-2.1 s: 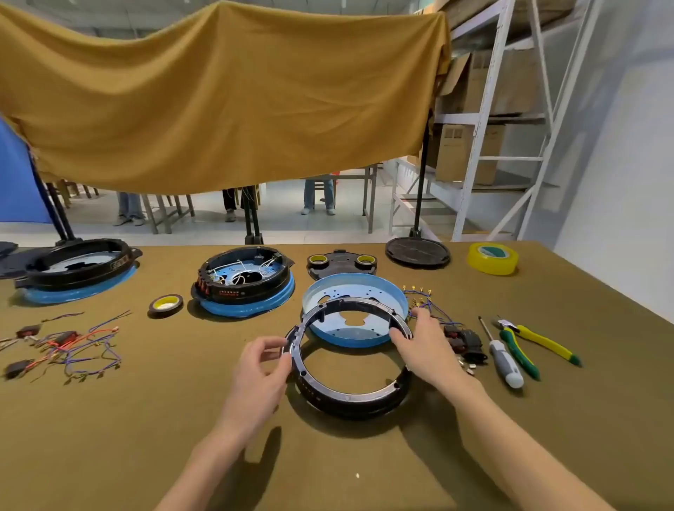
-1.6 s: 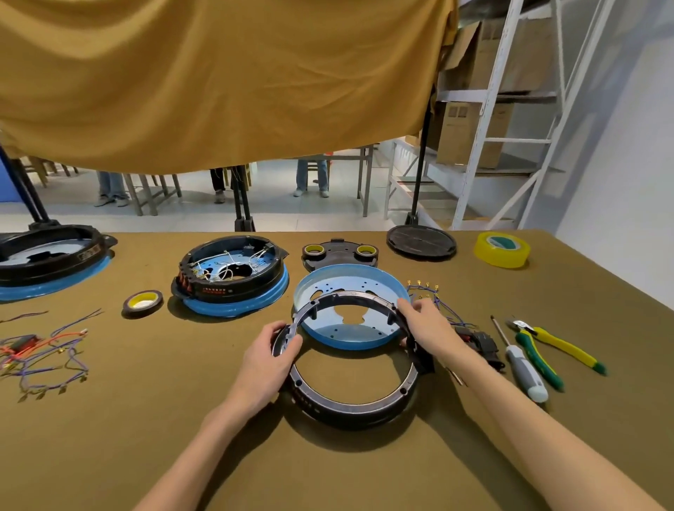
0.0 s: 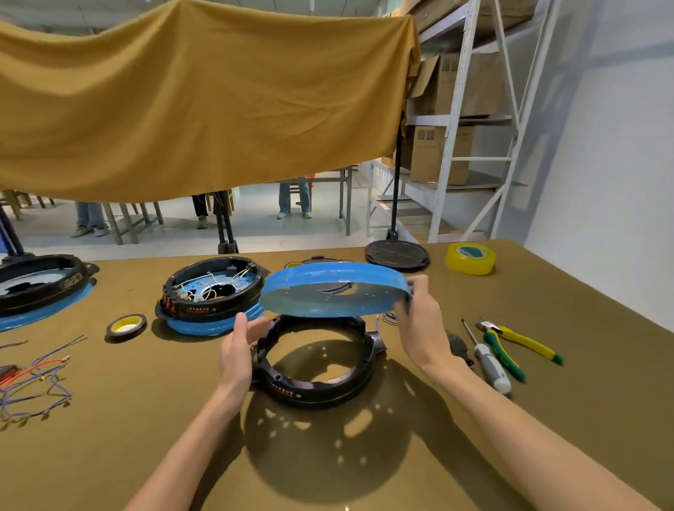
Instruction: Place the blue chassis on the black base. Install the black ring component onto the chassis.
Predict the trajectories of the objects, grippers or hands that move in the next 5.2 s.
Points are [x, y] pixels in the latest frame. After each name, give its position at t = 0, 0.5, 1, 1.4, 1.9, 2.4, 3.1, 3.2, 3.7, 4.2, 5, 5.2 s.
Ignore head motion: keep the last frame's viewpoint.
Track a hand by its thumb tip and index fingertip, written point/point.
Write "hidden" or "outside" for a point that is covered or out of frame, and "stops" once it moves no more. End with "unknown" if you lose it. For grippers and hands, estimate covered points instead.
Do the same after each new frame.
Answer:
black plastic ring: [316, 360] [317, 368] [314, 365] [311, 362] [308, 359] [266, 310] [301, 341] [308, 344] [333, 359] [323, 362] [360, 336] [346, 350]
round blue chassis: [336, 291] [322, 343] [325, 353] [327, 345] [392, 340] [397, 379] [331, 369] [330, 370] [335, 372] [328, 370] [335, 378] [335, 377]
left hand: [241, 313]/[273, 321] [255, 325]/[276, 317] [266, 328]/[269, 317] [259, 330]/[252, 322] [272, 338]/[265, 354] [228, 317]/[228, 327] [260, 338]/[261, 341] [265, 337]/[265, 341] [285, 343]/[281, 357] [255, 340]/[276, 343] [267, 354]/[272, 350] [266, 348]/[271, 336]
right hand: [399, 293]/[399, 289] [386, 340]/[376, 308] [374, 331]/[370, 324] [376, 319]/[386, 301] [451, 325]/[449, 314] [456, 353]/[453, 340] [379, 330]/[381, 326] [371, 325]/[367, 332] [389, 330]/[388, 349] [379, 327]/[371, 330] [416, 327]/[405, 322] [402, 327]/[397, 343]

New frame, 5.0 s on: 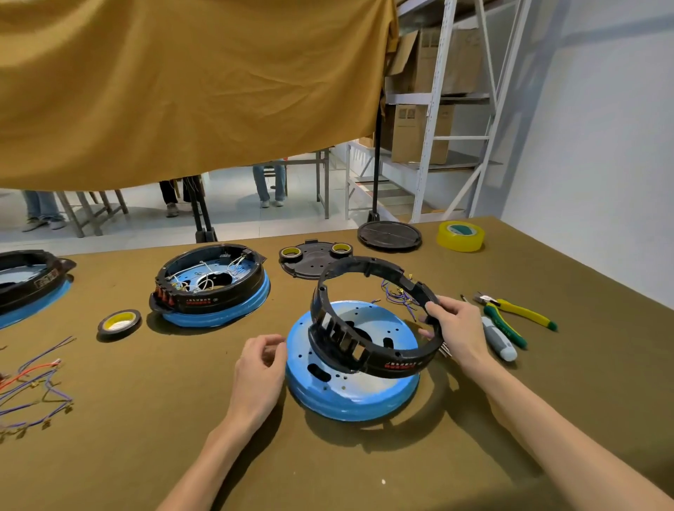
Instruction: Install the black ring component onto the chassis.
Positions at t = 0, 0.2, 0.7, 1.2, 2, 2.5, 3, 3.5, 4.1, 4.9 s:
black plastic ring: [374, 317] [361, 331] [351, 346] [337, 331] [338, 336] [339, 332] [346, 331] stops
round blue chassis: [352, 359] [352, 358] [354, 363] [340, 345] stops
left hand: [282, 341]/[285, 337] [281, 335]/[283, 322] [287, 340]/[286, 323] [283, 336]/[277, 322] [285, 340]/[280, 330] [291, 340]/[283, 329] [291, 338]/[286, 318] [284, 334]/[286, 324] [272, 331]/[282, 325] [273, 332]/[280, 324]
right hand: [427, 304]/[417, 300] [414, 305]/[410, 321] [402, 326]/[402, 320] [383, 301]/[377, 299] [379, 299]/[378, 294] [378, 296]/[378, 288] [375, 299]/[384, 280] [367, 285]/[370, 283] [336, 285]/[337, 288] [338, 288]/[336, 288]

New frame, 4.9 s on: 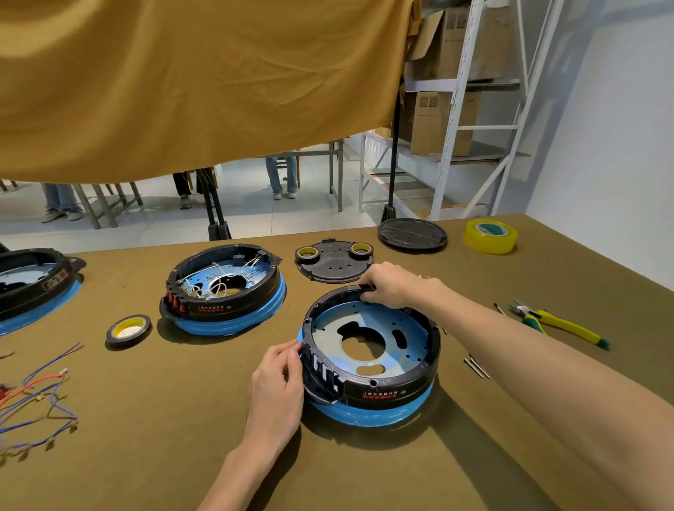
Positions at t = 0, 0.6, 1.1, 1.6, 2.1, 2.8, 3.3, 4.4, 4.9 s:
black plastic ring: [370, 347] [363, 345] [364, 352] [364, 353] [365, 354] [366, 352] [370, 355] [354, 355] [354, 354]
left hand: [292, 348]/[298, 337] [305, 347]/[306, 326] [306, 352]/[295, 333] [310, 354]/[291, 334] [312, 354]/[290, 332] [317, 353]/[291, 334] [338, 362]/[299, 313] [379, 375]/[364, 348] [384, 374]/[356, 369]
right hand: [360, 296]/[357, 294] [371, 300]/[365, 293] [378, 302]/[378, 296] [375, 304]/[371, 297] [375, 300]/[378, 306] [386, 290]/[393, 276] [415, 301]/[415, 317] [378, 295]/[393, 309] [378, 293]/[391, 307]

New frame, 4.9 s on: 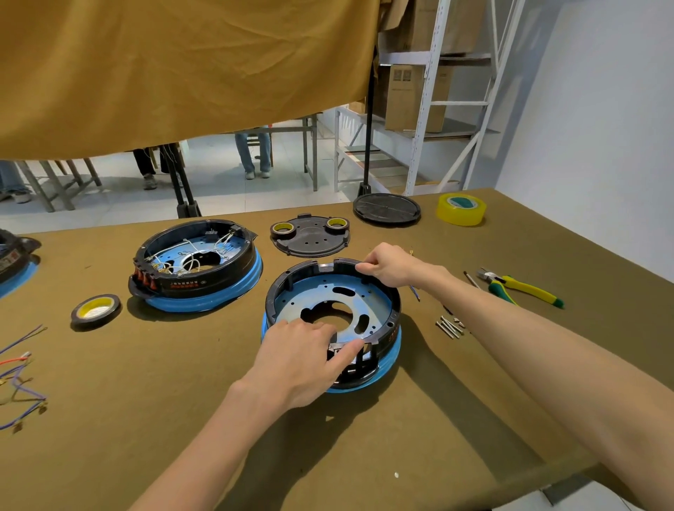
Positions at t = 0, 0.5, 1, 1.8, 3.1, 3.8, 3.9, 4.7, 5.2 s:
black plastic ring: [333, 322] [333, 327] [326, 334] [321, 324] stops
round blue chassis: [332, 332] [332, 335] [326, 346] [325, 340] stops
long metal screw: hidden hidden hidden hidden [394, 292] [382, 304] stops
left hand: [362, 336]/[335, 336] [357, 332]/[337, 322] [339, 326]/[316, 345] [359, 310]/[343, 326] [392, 312]/[367, 291] stops
right hand: [355, 264]/[367, 278] [357, 269]/[366, 286] [360, 273]/[372, 284] [376, 286]/[386, 298] [401, 290]/[394, 288] [392, 295]/[383, 296] [391, 295]/[382, 296] [392, 300]/[384, 301] [392, 302]/[384, 301]

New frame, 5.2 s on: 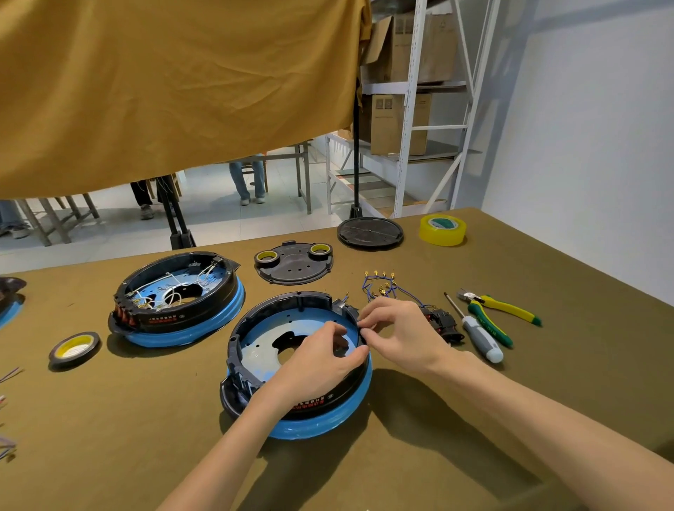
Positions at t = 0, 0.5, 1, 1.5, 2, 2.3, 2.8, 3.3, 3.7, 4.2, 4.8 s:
black plastic ring: [297, 355] [296, 355] [296, 355] [295, 355] [295, 355] [294, 355] [294, 355] [296, 356] [304, 366] stops
left hand: [368, 343]/[347, 321] [367, 344]/[347, 323] [368, 344]/[349, 324] [367, 345]/[351, 324] [367, 344]/[349, 322] [367, 345]/[351, 323] [374, 355]/[359, 310] [365, 358]/[316, 331] [334, 346]/[328, 330] [343, 362]/[334, 330] [339, 355]/[332, 331]
right hand: [365, 329]/[357, 327] [360, 323]/[365, 299] [359, 328]/[358, 316] [358, 329]/[357, 324] [360, 328]/[360, 327] [359, 327]/[360, 323] [357, 326]/[369, 342] [357, 325]/[364, 342] [350, 307]/[346, 314] [354, 305]/[345, 313] [345, 296]/[334, 308]

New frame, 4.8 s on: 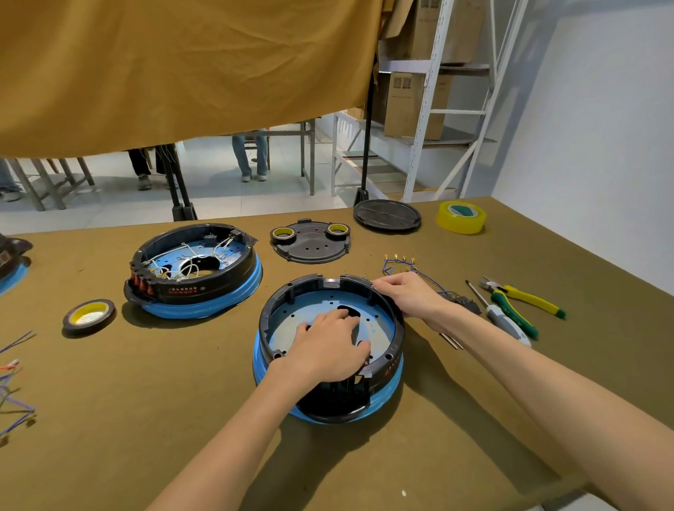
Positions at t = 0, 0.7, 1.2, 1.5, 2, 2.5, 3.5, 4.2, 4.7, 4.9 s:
black plastic ring: [331, 343] [330, 344] [329, 343] [328, 347] [324, 346] [322, 332] [324, 298] [342, 269] [379, 303] [376, 329]
round blue chassis: [329, 354] [328, 354] [328, 353] [329, 356] [336, 355] [336, 348] [330, 323] [349, 295] [375, 283] [372, 313]
left hand: [368, 337]/[357, 313] [369, 340]/[359, 311] [359, 316]/[347, 324] [362, 308]/[353, 321] [385, 280]/[369, 314] [392, 280]/[351, 267] [370, 352]/[370, 292] [345, 312]/[345, 255] [318, 247]/[319, 251] [316, 285]/[311, 291]
right hand: [374, 278]/[362, 289] [377, 281]/[366, 292] [375, 287]/[374, 295] [379, 293]/[377, 300] [377, 285]/[380, 304] [378, 281]/[375, 300] [372, 277]/[370, 309] [395, 236]/[376, 266] [418, 261]/[437, 252] [413, 295]/[423, 292]

